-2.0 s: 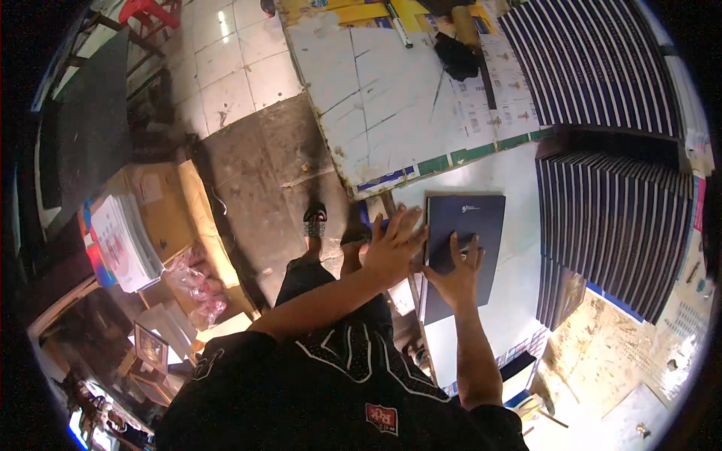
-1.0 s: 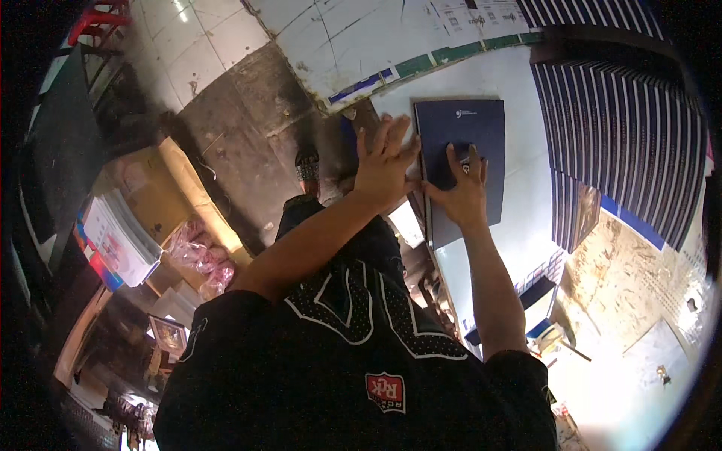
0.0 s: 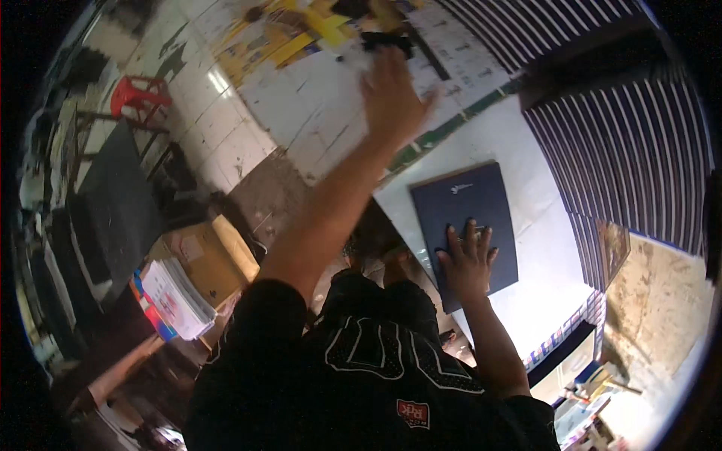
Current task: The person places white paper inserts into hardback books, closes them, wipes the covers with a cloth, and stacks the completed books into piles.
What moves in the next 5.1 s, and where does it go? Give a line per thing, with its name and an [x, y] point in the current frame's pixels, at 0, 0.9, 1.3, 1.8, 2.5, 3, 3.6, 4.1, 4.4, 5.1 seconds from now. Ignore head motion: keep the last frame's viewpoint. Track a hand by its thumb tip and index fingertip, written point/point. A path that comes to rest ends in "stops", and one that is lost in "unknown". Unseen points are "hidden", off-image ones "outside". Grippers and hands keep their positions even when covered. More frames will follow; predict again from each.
navy hardback book with illustrated cover: [465, 231] [466, 225] [461, 225] [463, 243] [454, 238] [458, 232] [535, 273] [612, 259] [612, 241] hidden
black cloth: [387, 43] [371, 223] [307, 97] [313, 93] [313, 93] [313, 93] [313, 93] [313, 93] [313, 93] [325, 94]
left hand: [438, 86]/[398, 46] [361, 245]/[376, 226] [312, 114]/[302, 90] [352, 213]/[342, 185] [386, 192]/[397, 196] [391, 183]/[399, 185] [492, 241]/[489, 237] [461, 192]/[457, 177] [411, 166]/[406, 151] [345, 123]/[346, 95]
right hand: [438, 253]/[450, 226] [434, 243]/[446, 222] [409, 266]/[445, 217] [419, 285]/[440, 255] [501, 288]/[520, 242] [508, 273]/[527, 232] [552, 314]/[563, 289] [606, 279]/[605, 273] [603, 249]/[594, 256] unknown

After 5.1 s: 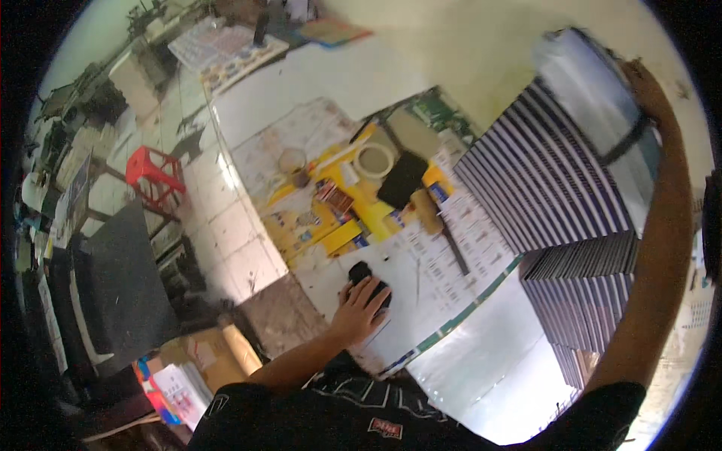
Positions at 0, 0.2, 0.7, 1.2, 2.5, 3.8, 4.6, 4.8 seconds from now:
navy hardback book with illustrated cover: hidden hidden hidden hidden [582, 334] [589, 356] stops
black cloth: [369, 285] [362, 281] [366, 280] [363, 283] [456, 370] stops
tied bundle of papers: [604, 113] [592, 119] [607, 140] [552, 347] [460, 381] stops
left hand: [384, 310]/[387, 288] [375, 304]/[377, 284] [381, 305]/[382, 285] [377, 304]/[378, 284] [447, 328]/[455, 308] [570, 367]/[577, 359] [568, 357]/[582, 354] [566, 356]/[581, 355]
right hand: [624, 72]/[622, 58] [606, 60]/[617, 69] [641, 85]/[661, 103] [633, 344]/[638, 351] [590, 363]/[585, 363] [532, 411]/[536, 413] stops

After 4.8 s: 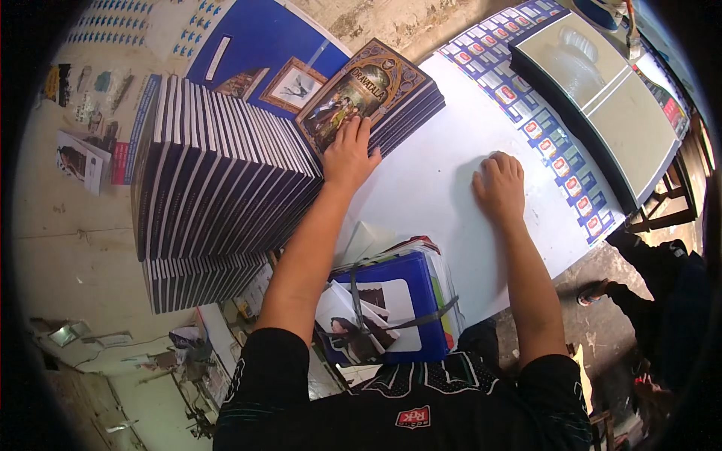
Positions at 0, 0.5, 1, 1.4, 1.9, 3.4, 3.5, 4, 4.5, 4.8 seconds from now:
bunch of three navy hardback books: [373, 109] [373, 109] [374, 105] [371, 104] [371, 101] [412, 252] [397, 291] [356, 327] [287, 336] [151, 309]
left hand: [373, 145]/[366, 115] [376, 147]/[365, 114] [375, 152]/[365, 118] [376, 150]/[364, 115] [366, 198]/[347, 171] [319, 273]/[337, 232] [305, 325]/[306, 283] [304, 362]/[280, 326] [267, 371]/[239, 330] [130, 337]/[133, 320]
right hand: [481, 172]/[487, 162] [481, 170]/[487, 158] [449, 109]/[438, 87] [435, 91]/[433, 91] [435, 51]/[431, 69] [483, 250]/[497, 214] [492, 266]/[502, 253] [445, 316]/[446, 288] [365, 326]/[368, 279] [123, 285]/[130, 257]

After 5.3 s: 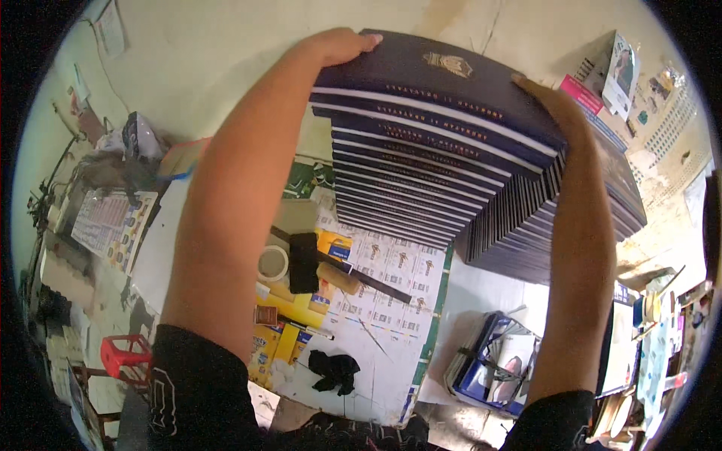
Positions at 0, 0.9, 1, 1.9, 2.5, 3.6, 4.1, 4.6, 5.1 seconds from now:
bunch of three navy hardback books: [438, 96] [436, 73] [432, 76] [449, 74] [449, 74] [449, 74] [449, 74] [449, 74] hidden
bunch of two navy hardback books: [578, 272] [578, 272] [578, 272] [578, 272] [578, 272] [570, 292] [581, 311] [618, 338] [463, 43]
left hand: [387, 38]/[362, 40] [309, 21]/[340, 16] [315, 28]/[349, 25] [307, 176]/[309, 165] [451, 304]/[445, 290] [567, 325]/[576, 307] [585, 316]/[591, 308] [622, 344]/[636, 322] [470, 109]/[448, 25]
right hand: [516, 66]/[521, 86] [578, 103]/[551, 78] [561, 94]/[539, 78] [503, 306]/[500, 276] [585, 292]/[579, 296] [584, 307]/[571, 315] [593, 343]/[598, 335] [616, 366]/[635, 330] [536, 20]/[531, 31]

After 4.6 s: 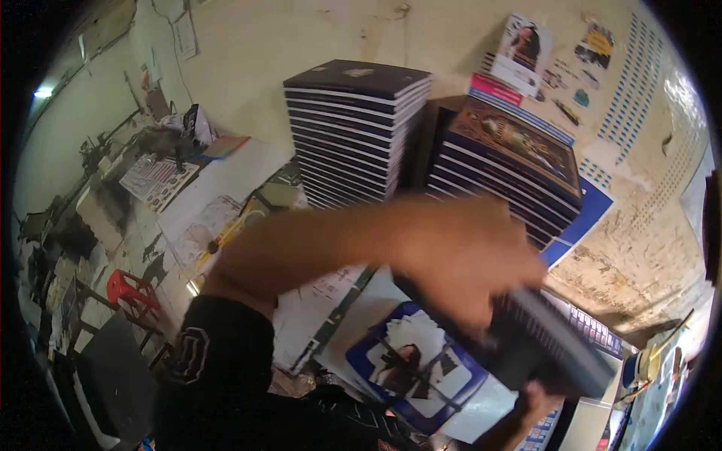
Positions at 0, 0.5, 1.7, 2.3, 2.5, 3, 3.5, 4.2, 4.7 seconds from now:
bunch of two navy hardback books: [525, 336] [350, 67] [363, 70] [361, 70] [351, 69] stops
bunch of several navy hardback books: [516, 147] [516, 147] [516, 147] [516, 147] [516, 147] [504, 143] [519, 135] [511, 142] [514, 125]
left hand: [478, 307]/[507, 284] [315, 100]/[308, 60] [268, 51]/[300, 49] [284, 55]/[306, 52] [252, 79]/[250, 67] [279, 112]/[279, 94] [347, 145]/[353, 126] [331, 172]/[340, 161] [471, 121]/[473, 90]
right hand: [529, 382]/[574, 345] [381, 35]/[397, 44] [436, 59]/[431, 57] [428, 63]/[430, 60] [414, 87]/[433, 77] [514, 182]/[523, 151] [524, 152]/[535, 131] [513, 178]/[530, 150] [530, 143]/[546, 118]

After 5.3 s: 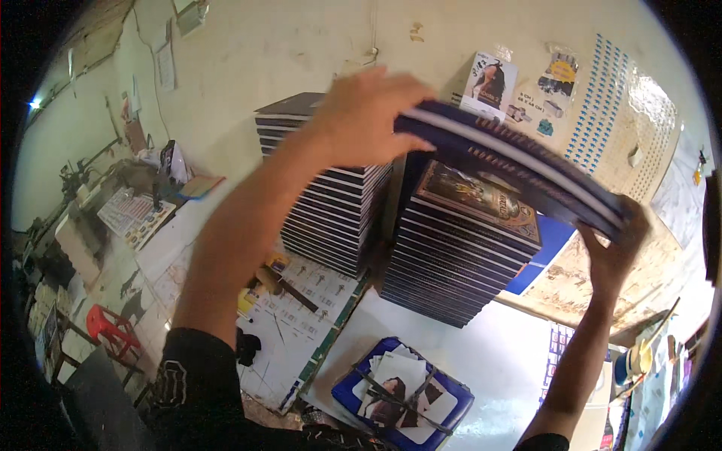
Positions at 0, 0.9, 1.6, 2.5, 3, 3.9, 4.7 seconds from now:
bunch of several navy hardback books: [502, 158] [326, 105] [327, 105] [488, 204] [478, 187] [497, 183] [294, 240]
left hand: [420, 137]/[429, 95] [275, 93]/[270, 110] [274, 91]/[271, 102] [436, 168]/[439, 151] [408, 151]/[408, 140] [392, 226]/[388, 202] [212, 265]/[207, 216]
right hand: [572, 223]/[592, 205] [382, 87]/[392, 103] [385, 84]/[397, 99] [560, 223]/[558, 206] [499, 232]/[505, 194] [521, 209]/[536, 181] [401, 304]/[451, 260]

